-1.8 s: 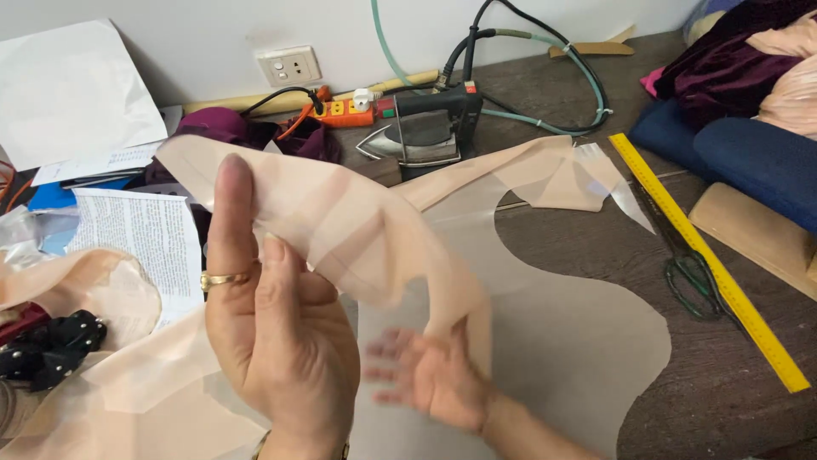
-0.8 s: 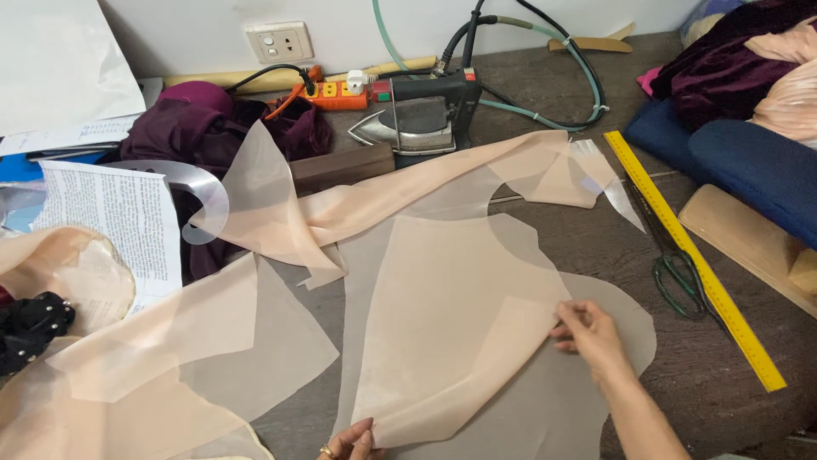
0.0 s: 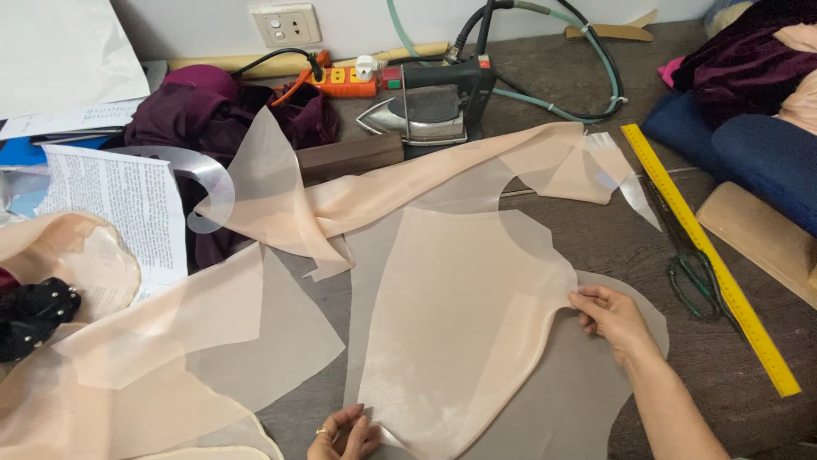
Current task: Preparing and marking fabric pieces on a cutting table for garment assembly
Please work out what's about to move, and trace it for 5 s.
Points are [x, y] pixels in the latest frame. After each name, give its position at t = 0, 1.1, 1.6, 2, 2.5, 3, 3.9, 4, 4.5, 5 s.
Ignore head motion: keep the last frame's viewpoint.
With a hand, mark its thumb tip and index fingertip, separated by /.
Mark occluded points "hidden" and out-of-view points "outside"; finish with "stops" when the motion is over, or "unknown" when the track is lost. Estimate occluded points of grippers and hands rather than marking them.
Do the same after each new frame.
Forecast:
sheer peach flared fabric panel: [460, 319] [466, 324] [469, 333] [471, 338] [465, 340] [463, 346] [461, 330] [462, 308] [454, 352] [455, 359]
left hand: [361, 418]/[360, 411] [364, 432]/[344, 435] [359, 433]/[354, 440] [359, 438]/[341, 441] [358, 441]/[350, 449] outside [336, 373]/[342, 346] [313, 362]/[317, 328] outside/[361, 446] outside/[368, 450]
right hand: [571, 297]/[573, 294] [564, 316]/[566, 317] [565, 337]/[565, 345] [586, 313]/[567, 319] [575, 363]/[567, 351] [563, 356]/[558, 350] [552, 263]/[552, 259] [567, 229]/[565, 223] [551, 331]/[547, 329] [560, 340]/[554, 335]

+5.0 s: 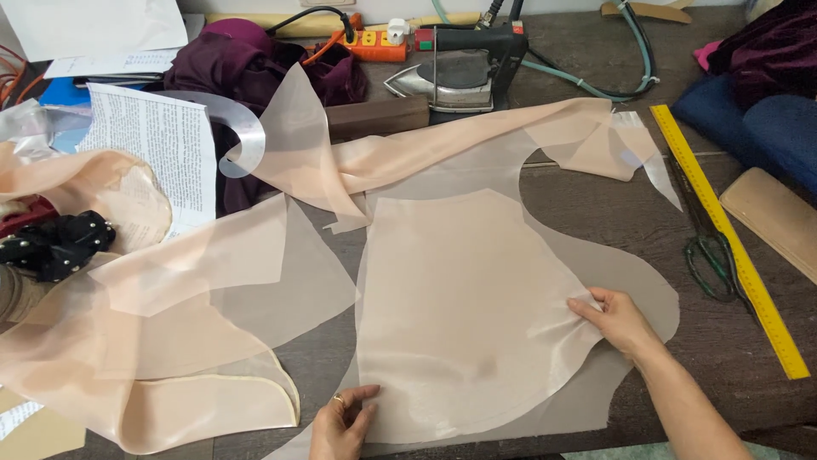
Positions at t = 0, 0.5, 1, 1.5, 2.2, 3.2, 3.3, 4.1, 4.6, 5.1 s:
left hand: [372, 406]/[377, 390] [384, 402]/[391, 390] [375, 396]/[382, 387] [361, 385]/[366, 376] [364, 378]/[370, 368] [352, 376]/[358, 368] [350, 377]/[357, 368] [345, 380]/[352, 374] [345, 379]/[351, 373] [340, 372]/[345, 370]
right hand: [570, 301]/[565, 298] [586, 303]/[580, 304] [585, 312]/[578, 311] [580, 332]/[571, 330] [587, 343]/[576, 338] [603, 340]/[592, 356] [604, 340]/[597, 360] [608, 344]/[601, 364] [602, 347]/[612, 371] [597, 353]/[599, 364]

